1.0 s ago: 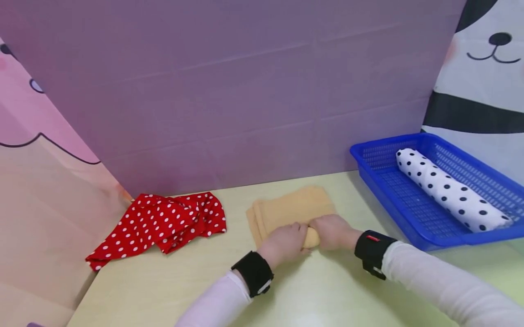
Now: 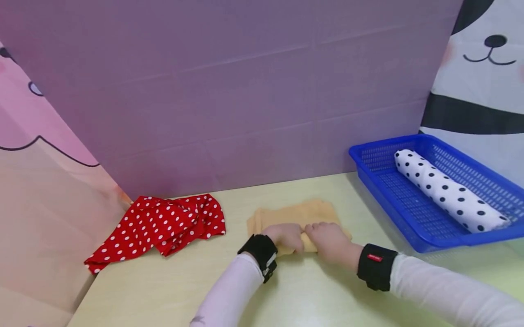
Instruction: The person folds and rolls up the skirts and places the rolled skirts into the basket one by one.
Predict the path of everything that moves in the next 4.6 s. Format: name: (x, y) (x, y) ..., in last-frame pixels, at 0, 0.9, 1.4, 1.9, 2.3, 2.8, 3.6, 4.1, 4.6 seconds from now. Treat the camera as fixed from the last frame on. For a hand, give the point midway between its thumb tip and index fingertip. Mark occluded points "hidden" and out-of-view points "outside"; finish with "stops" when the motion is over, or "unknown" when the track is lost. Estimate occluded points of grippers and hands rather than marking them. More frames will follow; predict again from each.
tan skirt: (298, 227) (298, 232) (300, 237) (299, 240) (297, 241) (299, 246) (299, 251) stops
left hand: (299, 249) (295, 254) (298, 247) (296, 256) (294, 257) (294, 261) (296, 254) (293, 257) (293, 258)
right hand: (316, 240) (317, 253) (318, 258) (318, 256) (316, 247) (313, 245) (316, 260) (315, 257) (314, 251)

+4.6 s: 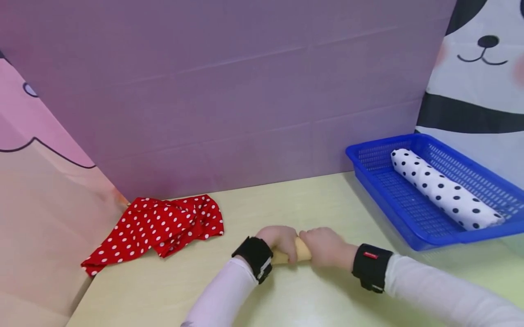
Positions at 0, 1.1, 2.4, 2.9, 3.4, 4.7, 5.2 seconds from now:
tan skirt: (297, 251) (296, 258) (297, 255) (296, 254) (296, 249) (320, 241) (356, 152)
left hand: (292, 258) (291, 266) (293, 256) (291, 253) (291, 236) (312, 217) (329, 211)
right hand: (312, 250) (308, 255) (309, 262) (309, 262) (300, 253) (311, 227) (350, 147)

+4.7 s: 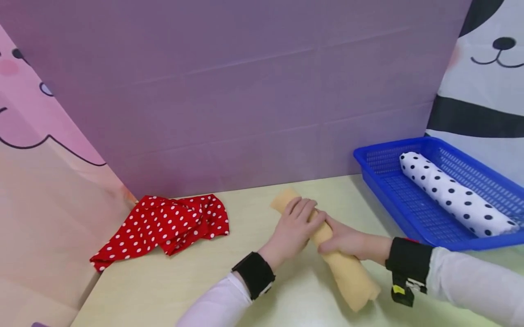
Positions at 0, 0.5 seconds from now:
tan skirt: (326, 243) (364, 154)
left hand: (318, 219) (335, 213)
right hand: (317, 229) (358, 150)

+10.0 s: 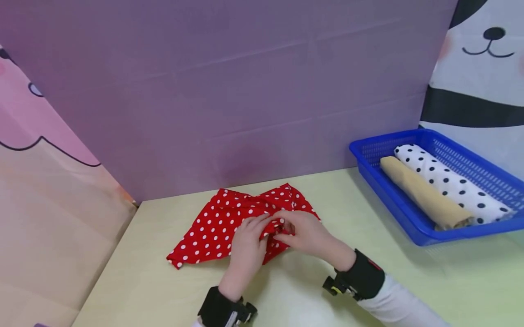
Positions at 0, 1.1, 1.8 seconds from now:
red polka-dot skirt: (246, 222) (259, 208) (268, 212)
left hand: (273, 227) (231, 209) (194, 211)
right hand: (275, 232) (317, 205) (335, 179)

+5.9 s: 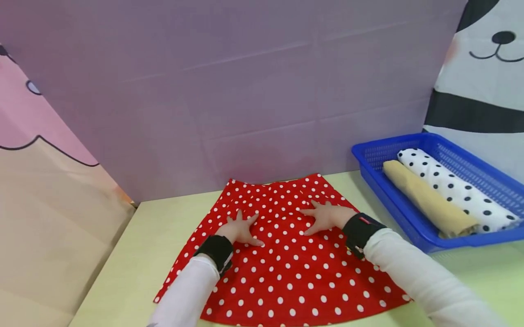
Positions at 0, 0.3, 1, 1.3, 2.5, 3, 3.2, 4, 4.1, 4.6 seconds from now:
red polka-dot skirt: (281, 251) (281, 251) (280, 251) (280, 251) (281, 251) (287, 253) (293, 252) (302, 254) (307, 251) (328, 250)
left hand: (259, 229) (258, 230) (256, 230) (250, 228) (199, 249) (235, 213) (257, 218) (272, 240) (281, 235) (331, 245)
right hand: (304, 221) (303, 222) (306, 221) (307, 219) (326, 213) (266, 197) (252, 197) (273, 184) (280, 179) (314, 188)

